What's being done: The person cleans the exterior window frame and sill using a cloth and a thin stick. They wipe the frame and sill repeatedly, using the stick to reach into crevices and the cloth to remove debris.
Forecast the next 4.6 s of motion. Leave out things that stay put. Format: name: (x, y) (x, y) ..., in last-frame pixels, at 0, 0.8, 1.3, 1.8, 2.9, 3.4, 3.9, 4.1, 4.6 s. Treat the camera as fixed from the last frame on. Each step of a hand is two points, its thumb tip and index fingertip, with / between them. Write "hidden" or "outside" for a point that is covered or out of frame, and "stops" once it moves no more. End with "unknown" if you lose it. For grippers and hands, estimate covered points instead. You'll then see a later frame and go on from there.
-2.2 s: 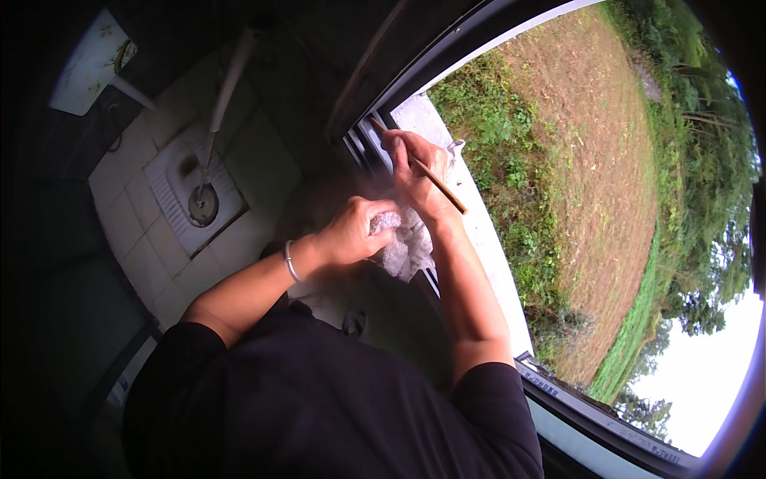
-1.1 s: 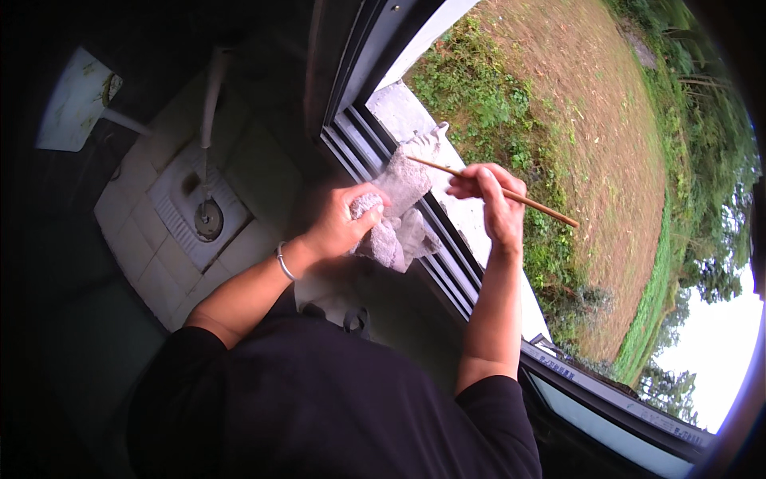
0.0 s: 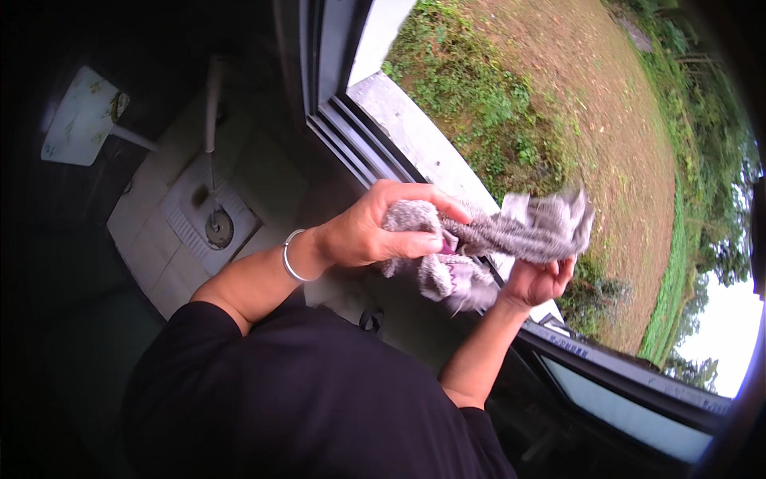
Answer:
gray cleaning cloth: (479, 239) (425, 252) (496, 286) (577, 325) (423, 203) (381, 129) (385, 208) (350, 181) (427, 148)
thin wooden stick: hidden (479, 312) (518, 370) (514, 364) (464, 230) (437, 164) (439, 214) (404, 181) (480, 207)
left hand: (438, 245)/(460, 220) (414, 213)/(415, 215) unknown
right hand: (570, 258)/(569, 246) (479, 292)/(463, 289) (526, 359)/(513, 351) (523, 342)/(514, 331) (429, 214)/(420, 201) (409, 132)/(395, 118) (410, 190)/(406, 190) (370, 155)/(368, 158) (462, 152)/(438, 126)

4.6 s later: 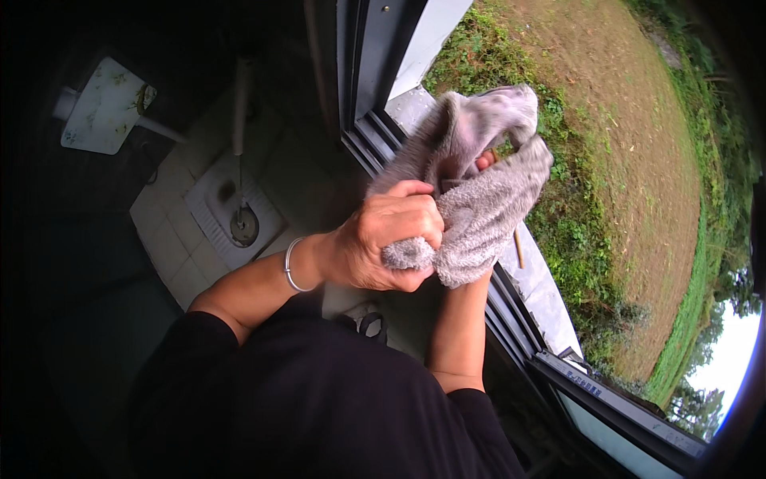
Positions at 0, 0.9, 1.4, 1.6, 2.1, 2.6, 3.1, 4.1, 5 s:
gray cleaning cloth: (473, 186) (472, 174) (372, 159) (429, 159) (607, 209) (629, 315) (532, 233) (576, 347) (645, 304)
thin wooden stick: (518, 245) (521, 237) (431, 155) (516, 202) (592, 400) (540, 418) (476, 408) (417, 435) (410, 432)
left hand: (422, 264)/(425, 246) (430, 251)/(434, 231) (354, 201)/(348, 184) (389, 173)/(392, 147) (703, 227)/(713, 194) (702, 293)/(705, 271) (496, 190)/(512, 188) (561, 346)/(562, 341) (666, 311)/(661, 314)
right hand: (505, 185)/(482, 154) (484, 171)/(461, 152) (392, 131)/(389, 140) (489, 133)/(470, 116) (597, 377)/(603, 358) (540, 400)/(536, 390) (475, 389)/(470, 382) (420, 415)/(416, 410) (407, 414)/(403, 411)

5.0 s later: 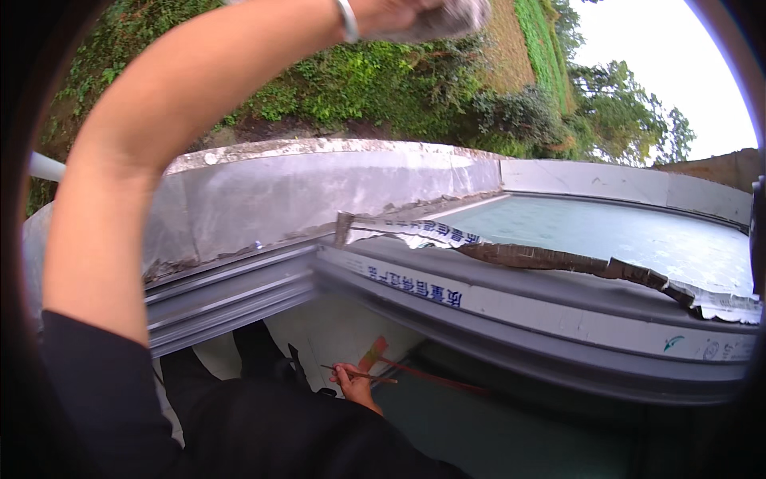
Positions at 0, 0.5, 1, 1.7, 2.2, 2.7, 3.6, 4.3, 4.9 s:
gray cleaning cloth: (445, 19) (444, 171) (400, 82) (382, 96) (336, 78) (251, 168) hidden (163, 176) hidden
thin wooden stick: (360, 374) (368, 386) (355, 385) (359, 378) (353, 352) (338, 325) (315, 313) (315, 311) (304, 307)
left hand: (504, 4)/(500, 15) (451, 175)/(452, 169) (465, 107)/(460, 105) (435, 171)/(440, 166) (387, 64)/(385, 69) (204, 244)/(227, 224) unknown
right hand: (337, 366)/(333, 365) (348, 375)/(345, 375) (343, 376)/(341, 376) (341, 372)/(337, 372) (329, 349)/(325, 350) (316, 325)/(312, 326) (295, 317)/(292, 317) (299, 317)/(297, 317) (289, 313)/(287, 313)

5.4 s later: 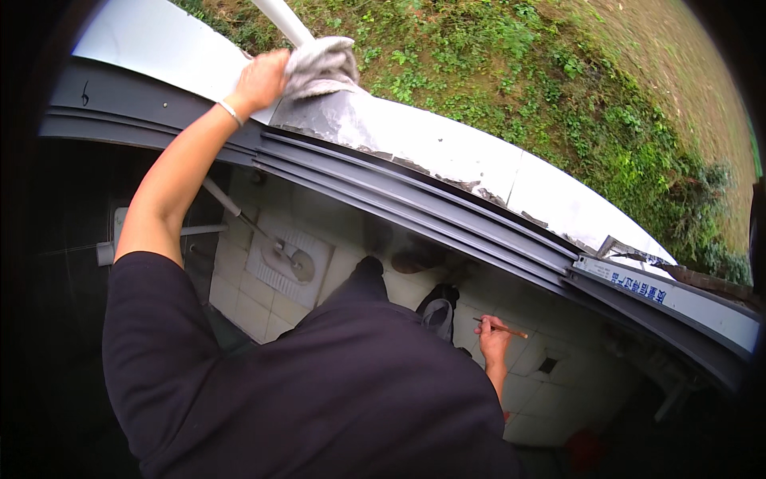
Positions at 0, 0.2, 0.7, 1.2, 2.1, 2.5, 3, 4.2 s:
gray cleaning cloth: (318, 67) (315, 95) (489, 65) outside (468, 195) (414, 199) (317, 178) hidden
thin wooden stick: (500, 327) (496, 338) (510, 346) (496, 396) (571, 304) (583, 309) hidden (419, 141)
left hand: (284, 76)/(281, 70) (303, 110)/(298, 102) (465, 25)/(468, 29) outside (421, 104)/(433, 50) (372, 128)/(370, 95) (337, 293)/(354, 274) unknown
right hand: (485, 320)/(482, 320) (481, 328)/(478, 329) (496, 333)/(494, 332) (504, 380)/(497, 365) (559, 279)/(555, 272) (557, 273)/(549, 269) (439, 196)/(441, 188) (385, 105)/(373, 93)

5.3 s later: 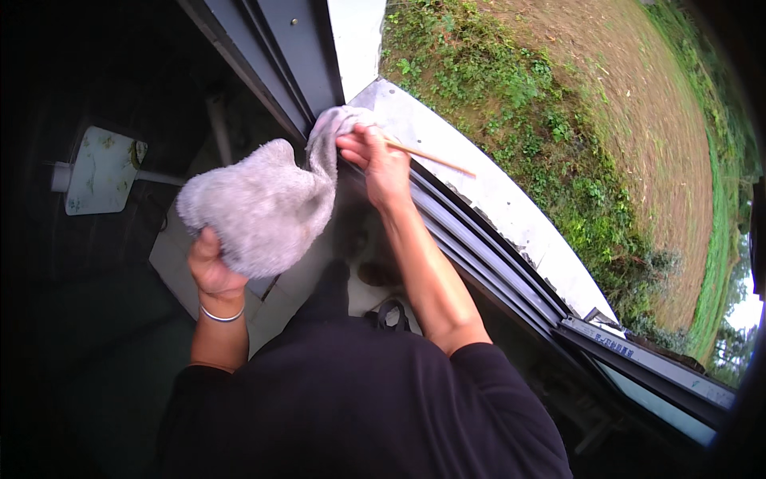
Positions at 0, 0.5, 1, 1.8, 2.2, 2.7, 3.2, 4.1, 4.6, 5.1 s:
gray cleaning cloth: (266, 201) (267, 197) (258, 160) (499, 303) (496, 293) (475, 260) (498, 289) (461, 315) (438, 299) (564, 304)
thin wooden stick: (413, 151) (428, 162) (449, 137) (535, 314) (554, 377) (527, 365) (498, 351) (509, 338) (515, 331) (541, 370)
left hand: (188, 241)/(223, 192) (171, 226)/(201, 173) (151, 192)/(187, 145) (462, 243)/(493, 236) (459, 231)/(493, 228) (407, 198)/(456, 184) (439, 227)/(507, 222) (424, 340)/(450, 303) (408, 329)/(432, 282) (578, 263)/(601, 259)
right hand: (372, 128)/(358, 126) (389, 148)/(382, 150) (417, 102)/(396, 96) (554, 312)/(555, 307) (551, 338)/(551, 332) (524, 302)/(522, 301) (518, 326)/(519, 323) (536, 316)/(535, 313) (503, 296)/(499, 290) (543, 339)/(538, 329)

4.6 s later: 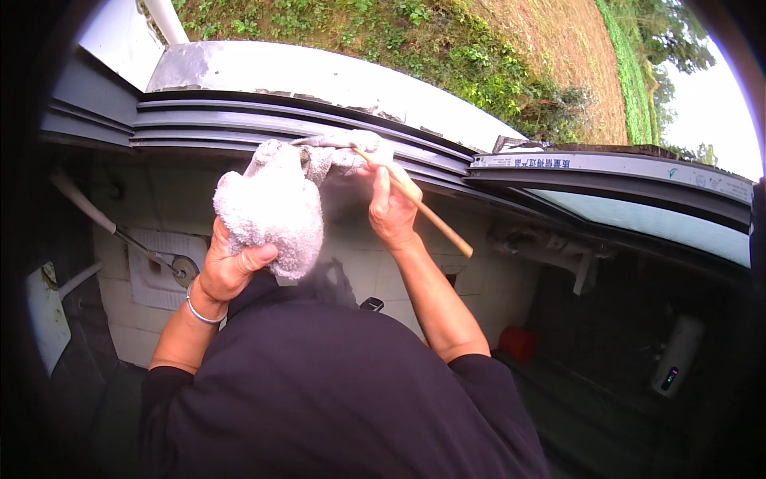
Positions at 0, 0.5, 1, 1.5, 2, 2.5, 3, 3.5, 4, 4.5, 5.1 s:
gray cleaning cloth: (281, 204) (399, 119) (450, 119) (265, 161) (144, 177) (153, 174) (180, 10) (378, 48) (198, 230) (159, 221) (149, 192)
thin wooden stick: (413, 198) (470, 226) (430, 198) (374, 105) (231, 65) (192, 120) outside (473, 160) (356, 144) (189, 135) (239, 139)
left hand: (269, 253)/(267, 190) (364, 52)/(410, 40) outside (292, 227)/(312, 200) (161, 254)/(155, 224) (139, 187)/(139, 177) unknown
right hand: (377, 168)/(370, 164) (451, 192)/(439, 184) (405, 163)/(400, 158) (310, 129)/(305, 121) (178, 89)/(173, 100) (156, 127)/(156, 128) outside (456, 137)/(429, 135) (324, 131)/(308, 128) (164, 137)/(159, 134) (205, 140)/(194, 145)

